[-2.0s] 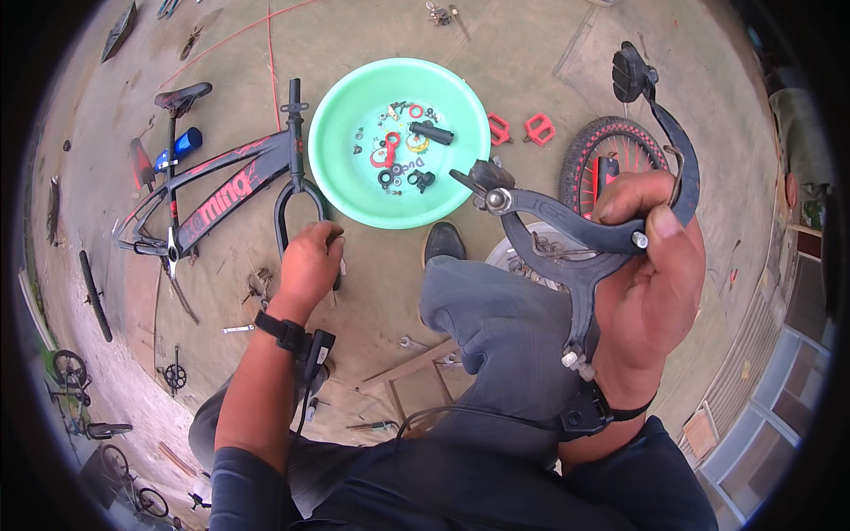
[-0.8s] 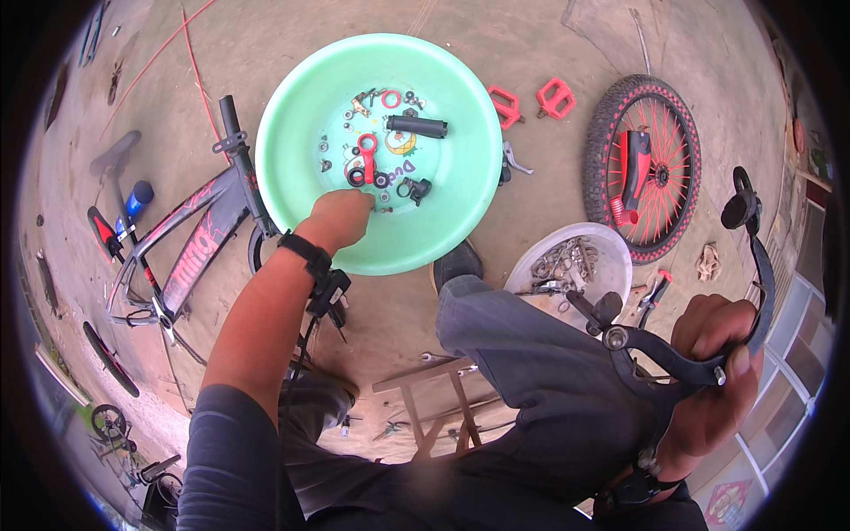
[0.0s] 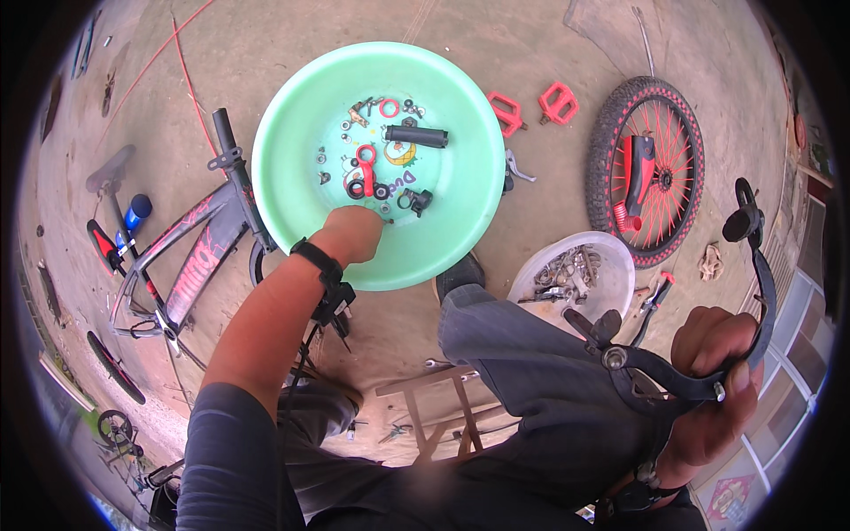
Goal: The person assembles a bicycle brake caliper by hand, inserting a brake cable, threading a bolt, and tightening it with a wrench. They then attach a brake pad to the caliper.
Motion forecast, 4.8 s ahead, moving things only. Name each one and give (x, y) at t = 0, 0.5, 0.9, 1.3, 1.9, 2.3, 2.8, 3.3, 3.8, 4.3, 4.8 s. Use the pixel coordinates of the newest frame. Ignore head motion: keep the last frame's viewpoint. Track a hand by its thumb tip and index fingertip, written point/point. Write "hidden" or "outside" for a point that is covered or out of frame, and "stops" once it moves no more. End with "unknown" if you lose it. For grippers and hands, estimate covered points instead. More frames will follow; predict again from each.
black bicycle brake caliper: (691, 385) (688, 386) (685, 390) (663, 408) (459, 497) (396, 493) (593, 479) (663, 379) (652, 388) (567, 441) (570, 427)
small silver nut: hidden hidden hidden hidden hidden hidden hidden hidden (357, 155) (256, 327) (332, 280)
small metal nut: hidden hidden hidden (363, 244) (289, 409) (243, 424) hidden hidden hidden hidden hidden
red plastic ring bracket: (368, 170) (368, 170) (384, 193) (382, 203) stops
left hand: (360, 242)/(362, 241) (359, 180)/(353, 179) (386, 232)/(380, 231) (359, 249)/(362, 240) (292, 421)/(282, 403) (250, 431)/(242, 420) (320, 213)/(313, 209) (353, 173)/(340, 163) (359, 163)/(355, 158) (243, 345)/(265, 319) (332, 289)/(329, 274)
right hand: (744, 369)/(700, 366) (743, 370)/(703, 364) (739, 374)/(699, 368) (728, 401)/(676, 380) (499, 504)/(466, 475) (417, 512)/(401, 476) (645, 480)/(612, 443) (711, 358)/(672, 364) (701, 375)/(658, 374) (615, 431)/(588, 426) (628, 422)/(595, 408)

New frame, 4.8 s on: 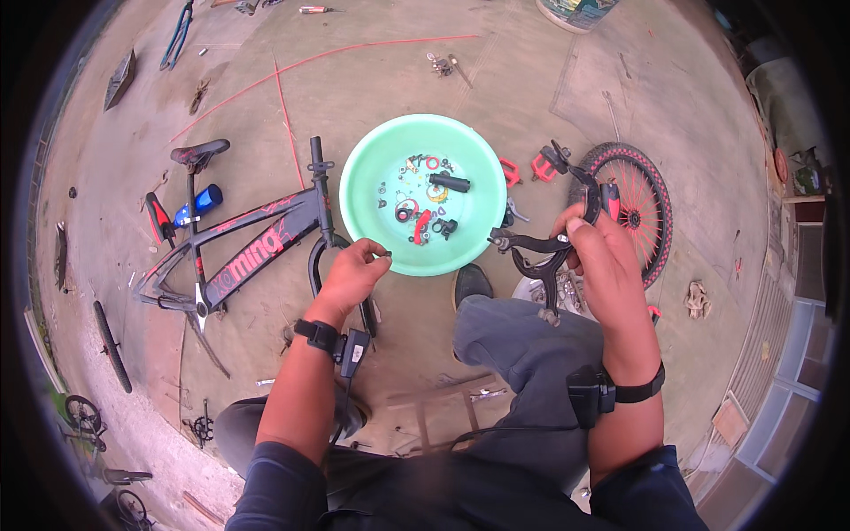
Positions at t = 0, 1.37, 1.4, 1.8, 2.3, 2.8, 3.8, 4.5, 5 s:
black bicycle brake caliper: (550, 247) (464, 218) (458, 220) (385, 249) (302, 324) (282, 362) (287, 372) (296, 369) (295, 371)
small silver nut: (388, 255) (266, 316) (263, 320) (237, 341) (249, 362) (254, 372) (265, 369) (275, 361) (273, 365)
left hand: (388, 259)/(384, 253) (266, 324)/(268, 301) (264, 327)/(264, 304) (244, 351)/(236, 330) (253, 372)/(246, 351) (263, 382)/(248, 369) (274, 379)/(263, 370) (282, 370)/(275, 364) (281, 375)/(273, 364)
right hand: (576, 225)/(560, 235) (483, 186)/(472, 202) (476, 188)/(465, 204) (392, 212)/(388, 231) (296, 293)/(303, 308) (266, 344)/(276, 343) (264, 355)/(280, 348) (267, 353)/(294, 347) (264, 351)/(284, 353)

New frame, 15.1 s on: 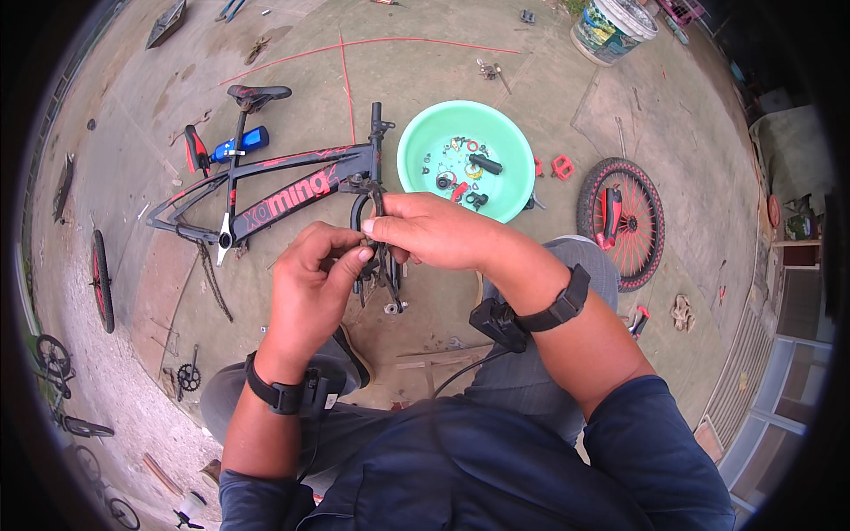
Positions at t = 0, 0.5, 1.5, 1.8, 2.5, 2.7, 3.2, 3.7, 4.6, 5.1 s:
black bicycle brake caliper: (380, 251) (380, 249) (379, 252) (380, 252) (380, 253) (380, 253) (381, 253) (380, 251) (415, 255) (443, 243)
small silver nut: (367, 243) (366, 244) (368, 245) (368, 246) (368, 243) (368, 243) (370, 247) (368, 243) (400, 276) (425, 269)
left hand: (367, 252)/(358, 246) (367, 254)/(363, 237) (366, 256)/(358, 244) (368, 256)/(361, 243) (369, 251)/(359, 254) (369, 249)/(361, 256) (370, 257)/(364, 244) (369, 254)/(361, 242) (400, 283)/(387, 279) (426, 276)/(418, 266)
right hand: (360, 224)/(378, 242) (360, 218)/(375, 241) (368, 223)/(378, 237) (370, 223)/(381, 235) (372, 225)/(383, 233) (373, 225)/(384, 234) (373, 224)/(383, 235) (371, 222)/(379, 233) (412, 255)/(417, 257) (437, 253)/(445, 252)

